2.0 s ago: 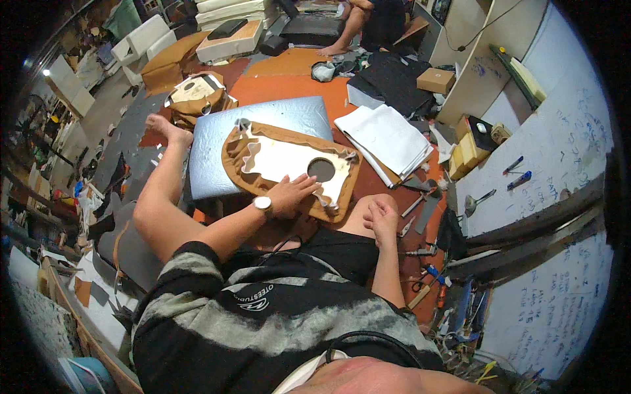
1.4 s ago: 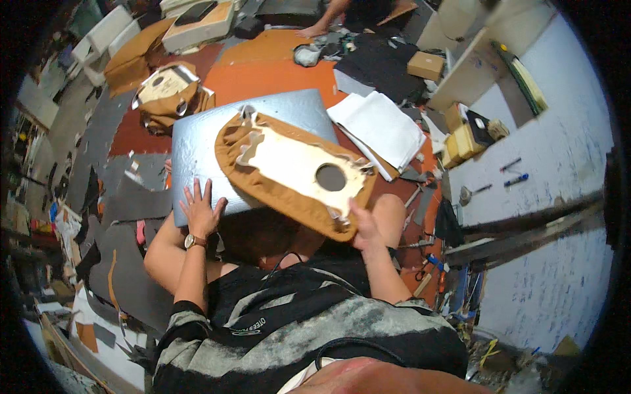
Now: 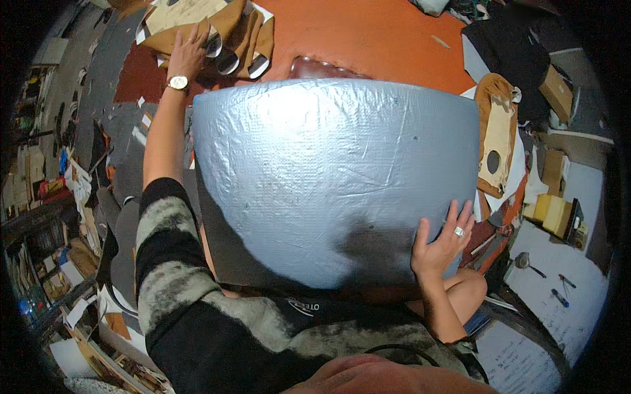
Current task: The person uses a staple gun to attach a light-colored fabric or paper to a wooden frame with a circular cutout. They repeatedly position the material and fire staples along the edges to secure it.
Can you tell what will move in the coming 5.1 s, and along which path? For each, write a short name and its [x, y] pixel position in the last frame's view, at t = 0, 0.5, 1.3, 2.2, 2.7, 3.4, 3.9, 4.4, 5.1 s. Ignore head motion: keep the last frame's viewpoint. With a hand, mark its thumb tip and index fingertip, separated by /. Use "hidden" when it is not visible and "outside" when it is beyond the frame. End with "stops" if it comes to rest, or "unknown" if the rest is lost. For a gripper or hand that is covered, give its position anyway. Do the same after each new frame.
wooden panel with loose tan cover: [187, 16] [168, 36] [352, 285] [371, 258] [349, 252] [323, 227] [319, 228] [320, 221] [347, 280]
yellow and black pneumatic staple gun: hidden hidden hidden hidden [500, 304] [442, 268] [431, 288] [415, 294] [446, 272]
left hand: [199, 53]/[198, 50] [137, 86]/[142, 86] [355, 279]/[376, 261] [428, 252]/[411, 236] [400, 254]/[379, 236] [407, 235]/[388, 218] [407, 235]/[388, 219] [407, 229]/[388, 216] [374, 286]/[367, 267]
right hand: [422, 221]/[456, 201] [416, 202]/[446, 187] [418, 256]/[423, 251] [412, 279]/[408, 276] [483, 309]/[485, 301] [431, 289]/[438, 268] [412, 307]/[424, 285] [404, 310]/[410, 295] [431, 279]/[427, 282]

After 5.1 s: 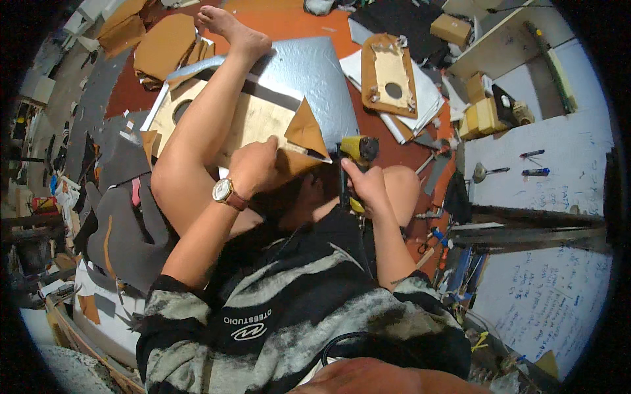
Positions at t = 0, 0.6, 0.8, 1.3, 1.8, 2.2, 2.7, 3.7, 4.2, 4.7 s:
yellow and black pneumatic staple gun: [356, 154] [361, 153] [363, 161] [355, 169] [356, 180] [340, 170] [329, 163] [324, 175] [325, 177] [321, 182]
left hand: [284, 170]/[275, 154] [308, 166]/[300, 158] [299, 159]/[292, 155] [311, 172]/[297, 164] [308, 159]/[297, 155] [293, 160]/[285, 161] [293, 166]/[284, 167] [286, 162]/[286, 149] [287, 165]/[284, 152] [282, 161]/[289, 147]
right hand: [342, 161]/[346, 173] [349, 166]/[355, 166] [348, 175]/[351, 163] [345, 185]/[347, 167] [346, 196]/[348, 182] [334, 186]/[336, 178] [329, 182]/[332, 171] [315, 191]/[321, 184] [315, 192]/[321, 185] [308, 196]/[312, 187]

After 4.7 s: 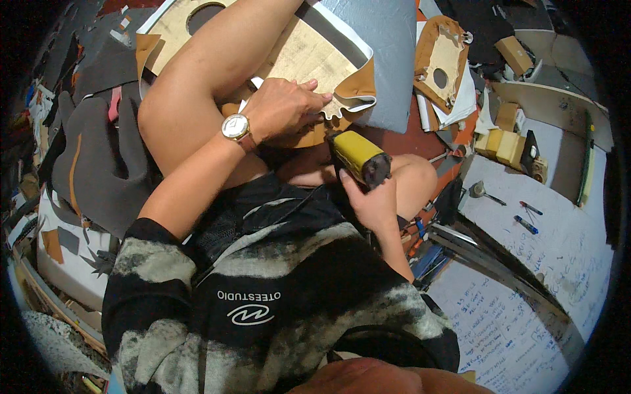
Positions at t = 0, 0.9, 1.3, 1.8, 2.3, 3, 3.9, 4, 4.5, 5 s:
wooden panel with loose tan cover: [266, 49] [275, 64] [273, 63] [267, 55] [264, 55] [261, 56] [258, 51] [260, 51] [255, 47] [293, 57]
yellow and black pneumatic staple gun: [358, 160] [404, 138] [404, 137] [387, 150] [391, 145] [373, 145] [373, 142] [398, 118] [415, 71] [415, 71]
left hand: [315, 115]/[329, 100] [343, 138]/[324, 123] [350, 119]/[326, 122] [338, 119]/[325, 121] [342, 129]/[322, 126] [334, 120]/[321, 118] [333, 114]/[322, 112] [334, 114]/[320, 112] [302, 137]/[317, 113] [282, 143]/[273, 136]
right hand: [340, 170]/[344, 159] [385, 140]/[380, 152] [383, 143]/[381, 146] [375, 171]/[382, 156] [372, 161]/[376, 143] [357, 162]/[364, 154] [360, 159]/[370, 152] [383, 134]/[396, 126] [313, 91]/[333, 80] [349, 97]/[360, 98]

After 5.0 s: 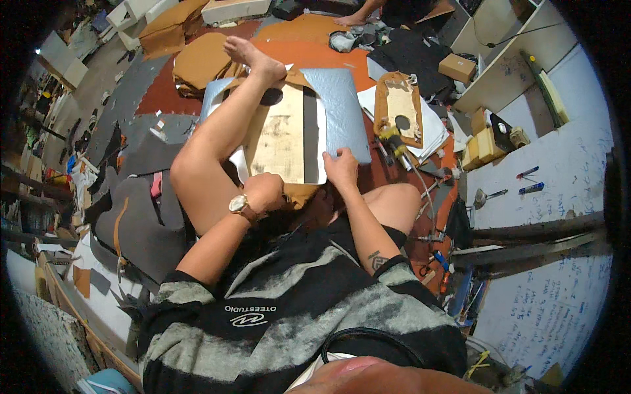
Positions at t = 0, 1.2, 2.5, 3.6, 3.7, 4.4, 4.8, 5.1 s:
wooden panel with loose tan cover: [278, 133] [272, 127] [272, 140] stops
yellow and black pneumatic staple gun: [391, 140] [392, 150] [322, 118] [311, 131] [312, 130] [315, 132] stops
left hand: [282, 193]/[275, 191] [300, 134]/[285, 150] [298, 134]/[290, 147] [304, 205]/[298, 203] [305, 204]/[299, 202] [310, 203]/[298, 198] [308, 198]/[293, 201] [303, 199]/[289, 206]
right hand: [324, 153]/[335, 153] [395, 165]/[406, 156] [337, 142]/[341, 135] [310, 157]/[314, 150] [309, 157]/[314, 150] [309, 154]/[316, 151] [310, 161]/[319, 156] [313, 163]/[319, 158]

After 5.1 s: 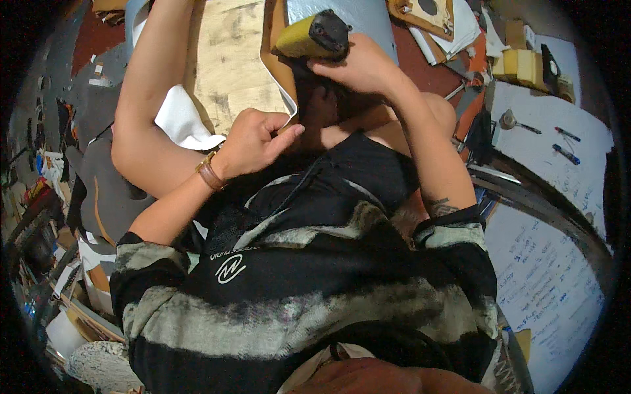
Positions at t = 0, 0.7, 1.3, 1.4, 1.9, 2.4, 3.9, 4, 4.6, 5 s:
wooden panel with loose tan cover: [233, 49] [237, 64] [236, 52] [231, 48] [239, 51] [240, 56] [240, 45] [239, 45] [236, 46] [231, 35]
yellow and black pneumatic staple gun: [313, 38] [339, 154] [337, 148] [353, 137] [351, 126] [335, 128] [326, 45] [331, 49] [332, 85] [379, 31]
left hand: [299, 132]/[279, 142] [281, 131]/[264, 140] [282, 128]/[264, 134] [291, 118]/[266, 125] [287, 114]/[269, 126] [284, 111]/[271, 126] [278, 62]/[271, 78] [277, 62]/[271, 77] [280, 62]/[271, 74] [299, 102]/[267, 46]
right hand: [308, 72]/[315, 58] [344, 168]/[334, 147] [354, 160]/[336, 138] [365, 152]/[348, 129] [357, 141]/[347, 121] [342, 138]/[336, 117] [339, 58]/[331, 43] [343, 64]/[335, 48] [346, 101]/[343, 83] [362, 56]/[368, 44]

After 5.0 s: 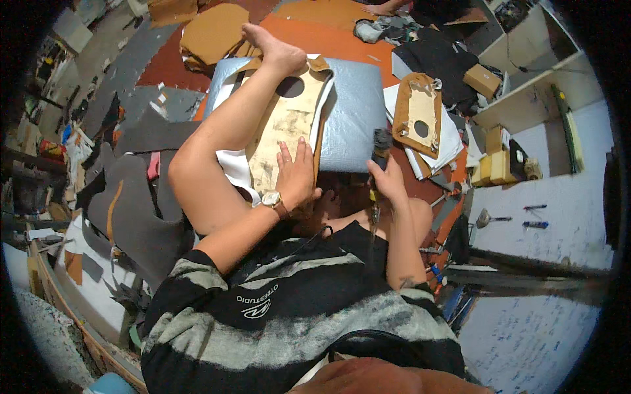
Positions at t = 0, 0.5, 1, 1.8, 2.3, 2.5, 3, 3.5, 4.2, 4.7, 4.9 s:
wooden panel with loose tan cover: [284, 128] [289, 106] [293, 109] [299, 114] [296, 113] [296, 111] [292, 117] [288, 114] [289, 119] stops
yellow and black pneumatic staple gun: [381, 148] [385, 138] [385, 147] [380, 134] [384, 130] [383, 130] [369, 131] [362, 131] [347, 128] [332, 135] [325, 136]
left hand: [316, 193]/[305, 145] [265, 156]/[257, 133] [355, 130]/[343, 121] [357, 122]/[344, 124] [344, 125]/[332, 126] [344, 120]/[330, 122] [344, 120]/[335, 122] [317, 139]/[311, 127] [318, 128]/[310, 123] [317, 125]/[312, 122] [317, 120]/[312, 120]
right hand: [367, 165]/[372, 158] [372, 155]/[372, 160] [373, 160]/[374, 166] [375, 150]/[378, 153] [371, 144]/[373, 157] [372, 146]/[376, 154] [355, 148]/[362, 160] [349, 149]/[354, 160] [335, 147]/[345, 151] [320, 156]/[329, 156] [312, 157]/[322, 155]

